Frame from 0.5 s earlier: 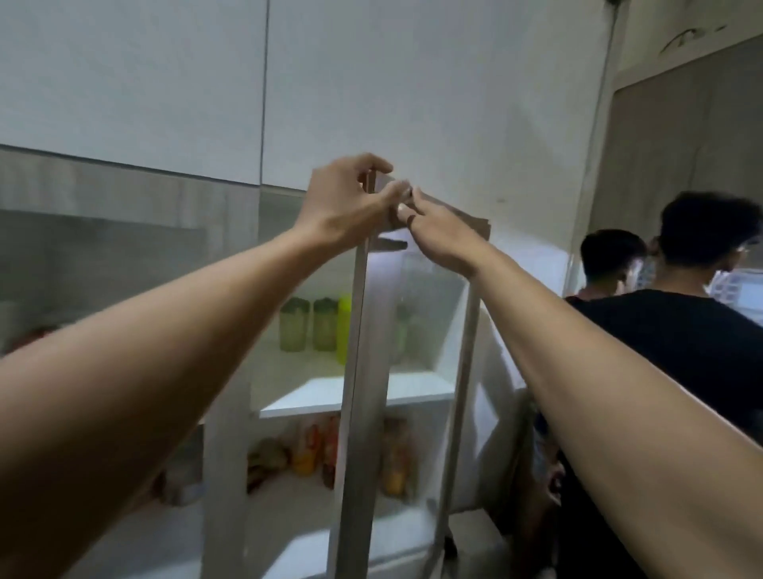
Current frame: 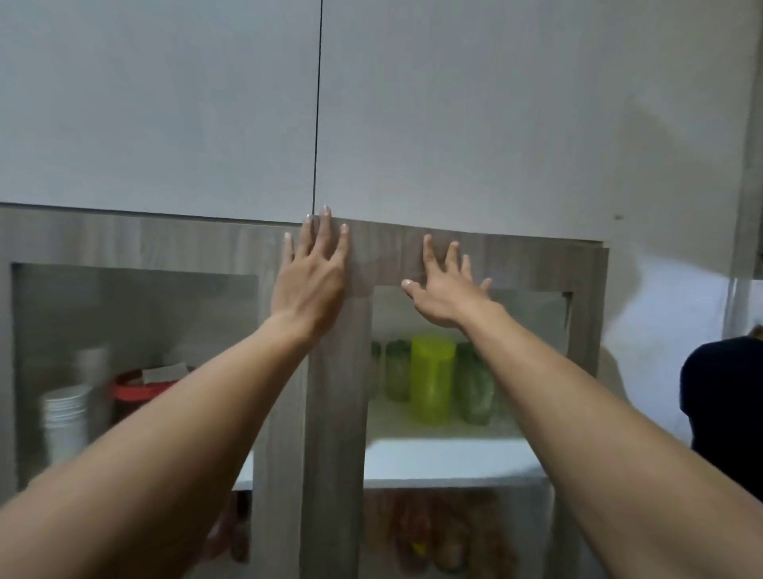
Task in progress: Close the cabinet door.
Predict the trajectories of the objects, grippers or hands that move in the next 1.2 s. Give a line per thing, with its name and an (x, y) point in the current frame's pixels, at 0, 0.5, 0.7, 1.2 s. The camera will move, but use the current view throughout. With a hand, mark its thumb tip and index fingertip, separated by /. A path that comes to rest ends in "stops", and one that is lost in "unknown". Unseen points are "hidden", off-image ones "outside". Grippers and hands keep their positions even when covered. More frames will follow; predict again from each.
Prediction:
wood-framed glass cabinet door: (453, 412) (462, 376) stops
left hand: (321, 264)/(339, 217) (363, 278)/(347, 247) (366, 280)/(350, 251) (371, 281)/(358, 257)
right hand: (403, 279)/(428, 235) (405, 285)/(423, 246) (408, 284)/(424, 247) (416, 267)/(422, 250)

